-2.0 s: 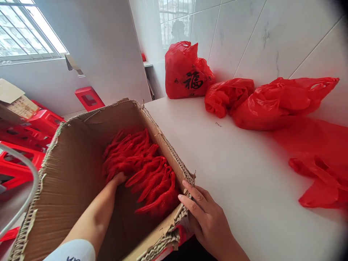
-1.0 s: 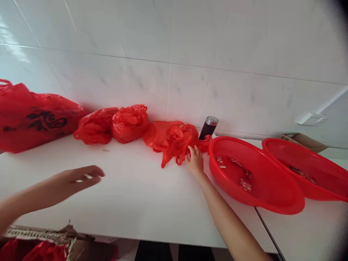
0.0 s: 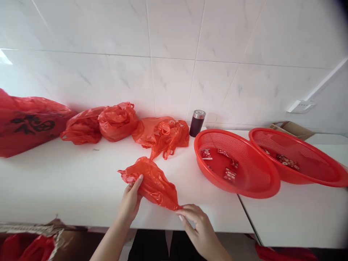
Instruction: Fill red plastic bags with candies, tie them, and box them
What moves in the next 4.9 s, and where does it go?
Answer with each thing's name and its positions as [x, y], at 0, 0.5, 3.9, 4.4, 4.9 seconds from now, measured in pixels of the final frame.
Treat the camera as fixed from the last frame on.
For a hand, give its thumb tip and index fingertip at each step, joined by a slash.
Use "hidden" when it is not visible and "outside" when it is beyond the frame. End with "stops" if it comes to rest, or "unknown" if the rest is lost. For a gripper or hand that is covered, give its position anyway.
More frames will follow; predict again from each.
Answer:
red plastic bag: [152, 183] [153, 198] hidden hidden hidden
red and white wrapped candies: [206, 154] [206, 154] [206, 154] [217, 149] [221, 148]
left hand: [143, 176]/[146, 177] [152, 191]/[154, 190] unknown
right hand: [182, 215]/[174, 213] [174, 205]/[168, 196] [220, 178]/[221, 172] [220, 161]/[221, 156] [220, 155]/[216, 150]

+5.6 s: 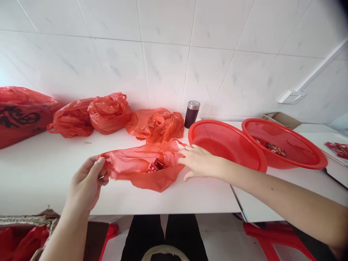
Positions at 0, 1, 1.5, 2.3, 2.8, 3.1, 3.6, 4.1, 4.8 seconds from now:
red plastic bag: [146, 165] [156, 171] [138, 165] hidden hidden [121, 177] [130, 185] [147, 157] [153, 157]
left hand: [108, 161]/[108, 163] [112, 148]/[96, 150] unknown
right hand: [185, 175]/[180, 168] [211, 129]/[201, 134] [205, 111]/[198, 112] [149, 128]/[150, 129] [149, 139]/[151, 141] [156, 127]/[150, 122] [156, 142]/[164, 151] [168, 137]/[170, 140] [168, 147]/[170, 145]

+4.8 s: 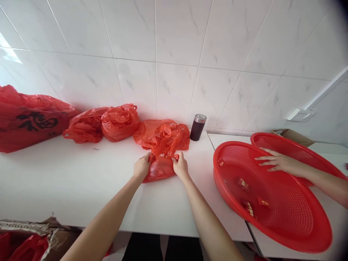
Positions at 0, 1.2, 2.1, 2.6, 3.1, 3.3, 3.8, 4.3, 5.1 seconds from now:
red plastic bag: [160, 168] [159, 169] [161, 175] [74, 183] [54, 186] stops
red plastic bag: hidden hidden hidden [172, 143] [172, 173] [183, 172] [168, 198] [174, 209] [170, 205]
left hand: [152, 158]/[153, 158] [149, 161]/[151, 163] [163, 166]/[161, 163] [90, 160]/[84, 160] unknown
right hand: [174, 158]/[176, 157] [174, 159]/[175, 158] [184, 155]/[180, 153] [171, 159]/[170, 151] [183, 179]/[180, 174] [221, 175]/[220, 172] [174, 204]/[163, 203] [221, 169]/[212, 154] [212, 161]/[211, 157]

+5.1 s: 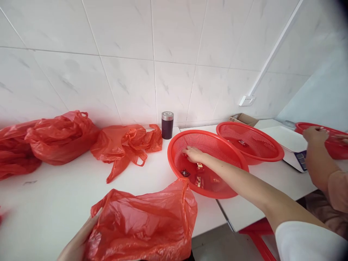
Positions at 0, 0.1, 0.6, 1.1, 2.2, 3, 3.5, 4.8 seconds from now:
red plastic bag: [144, 223] [145, 224] [147, 228] [148, 220] [140, 219] [139, 214] [136, 214] [87, 207]
handful of red and dark wrapped candies: [185, 173] [185, 173] [185, 173] [186, 153] [153, 208] [153, 208] [153, 208] hidden
handful of red and gold wrapped candies: [200, 178] [200, 178] [200, 178] [200, 178] hidden [130, 204] [130, 204] hidden
right hand: [185, 158]/[184, 154] [188, 157]/[188, 154] [185, 180]/[182, 171] [179, 159]/[178, 153] unknown

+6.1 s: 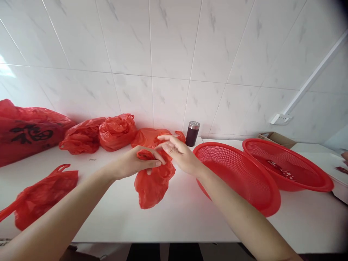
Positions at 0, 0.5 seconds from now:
red plastic bag: [153, 180] [154, 192]
left hand: [160, 163]/[162, 166] [158, 156]/[166, 153]
right hand: [163, 147]/[158, 142] [164, 155]/[162, 157]

